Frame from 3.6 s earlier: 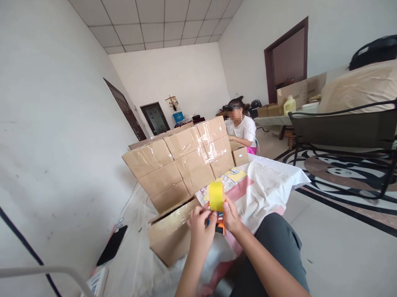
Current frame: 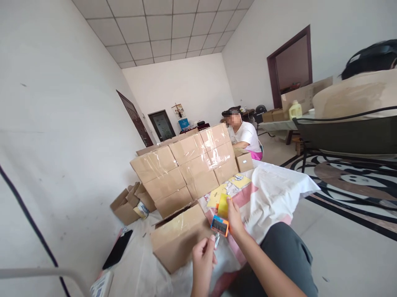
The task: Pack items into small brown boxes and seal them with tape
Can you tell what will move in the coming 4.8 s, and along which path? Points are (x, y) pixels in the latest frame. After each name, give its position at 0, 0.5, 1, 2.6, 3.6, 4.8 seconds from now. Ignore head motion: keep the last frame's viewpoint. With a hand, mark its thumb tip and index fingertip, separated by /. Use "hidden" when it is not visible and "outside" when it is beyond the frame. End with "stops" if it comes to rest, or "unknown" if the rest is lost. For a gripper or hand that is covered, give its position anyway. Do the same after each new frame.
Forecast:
orange and blue tape dispenser with yellow roll: (221, 215) (222, 214) (222, 214) hidden (230, 201) (230, 201)
small brown cardboard box: (180, 237) (180, 237) (180, 237) (180, 237) (180, 237) (185, 230)
strip of clear tape: (216, 240) (218, 240) (215, 242) (201, 239) (195, 246) (178, 213)
left hand: (212, 235)/(214, 252) (213, 234)/(214, 253) (216, 236)/(215, 255) (193, 238)/(207, 254) (188, 242)/(199, 258) (177, 228)/(177, 213)

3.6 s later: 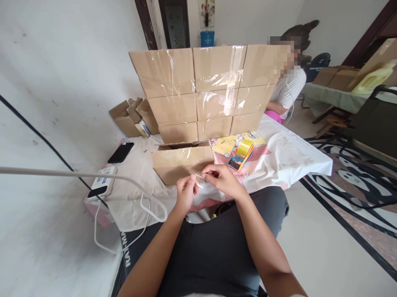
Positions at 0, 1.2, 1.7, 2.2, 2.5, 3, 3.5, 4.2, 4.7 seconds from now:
strip of clear tape: (199, 179) (187, 146) (184, 154) (184, 154) (184, 154) (184, 154) (184, 154) hidden hidden
small white sticker label: hidden hidden hidden hidden hidden (213, 167) (207, 169) (228, 144) hidden
white and blue sticker backing: hidden hidden hidden hidden hidden (212, 168) (205, 168) (216, 136) (211, 139)
left hand: (194, 174)/(199, 189) (184, 158)/(186, 145) (194, 170)/(194, 159) (200, 170)/(200, 163) (202, 176)/(205, 172) (212, 176)/(210, 171) (205, 172)/(206, 172) (217, 137)/(213, 138) (213, 141)/(211, 138)
right hand: (202, 175)/(201, 178) (193, 145)/(194, 145) (218, 129)/(221, 126) (230, 154)/(228, 154) (228, 151)/(225, 154) (216, 161)/(218, 167) (208, 177)/(207, 171) (229, 144)/(227, 148) (213, 156)/(210, 154)

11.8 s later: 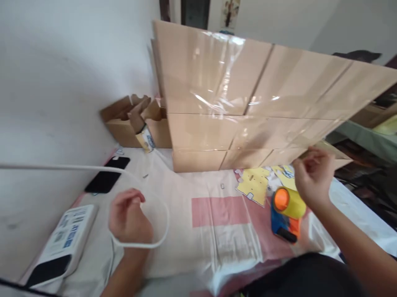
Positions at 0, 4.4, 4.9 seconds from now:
small brown cardboard box: hidden (252, 223) (266, 230)
left hand: (140, 198)/(137, 197) (215, 246)/(201, 206) (253, 269)/(260, 227)
right hand: (293, 158)/(304, 146) (324, 214)/(316, 207) (315, 213)/(311, 204)

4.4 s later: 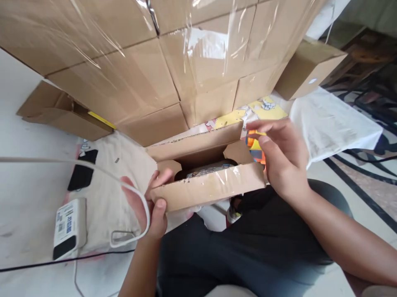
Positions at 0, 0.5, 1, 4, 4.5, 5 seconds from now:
orange and blue tape dispenser with yellow roll: (257, 145) (257, 145) (262, 147) (275, 286) (280, 219) (283, 175)
small brown cardboard box: (203, 169) (207, 174) (187, 157) stops
left hand: (162, 200)/(135, 172) (208, 204)/(205, 171) (193, 171)/(185, 147) unknown
right hand: (261, 136)/(257, 132) (265, 139)/(265, 130) (251, 149)/(253, 147) (344, 266)/outside unknown

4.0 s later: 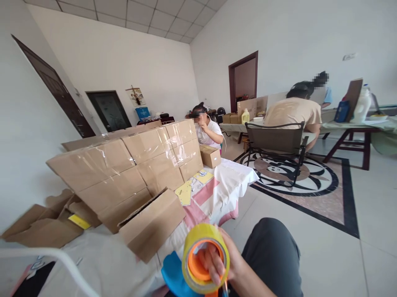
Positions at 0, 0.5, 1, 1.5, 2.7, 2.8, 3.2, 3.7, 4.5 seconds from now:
orange and blue tape dispenser with yellow roll: (200, 266) (201, 227) (202, 203) (203, 188) stops
strip of clear tape: hidden hidden (150, 219) (154, 216) (159, 208) (158, 208) (152, 209) stops

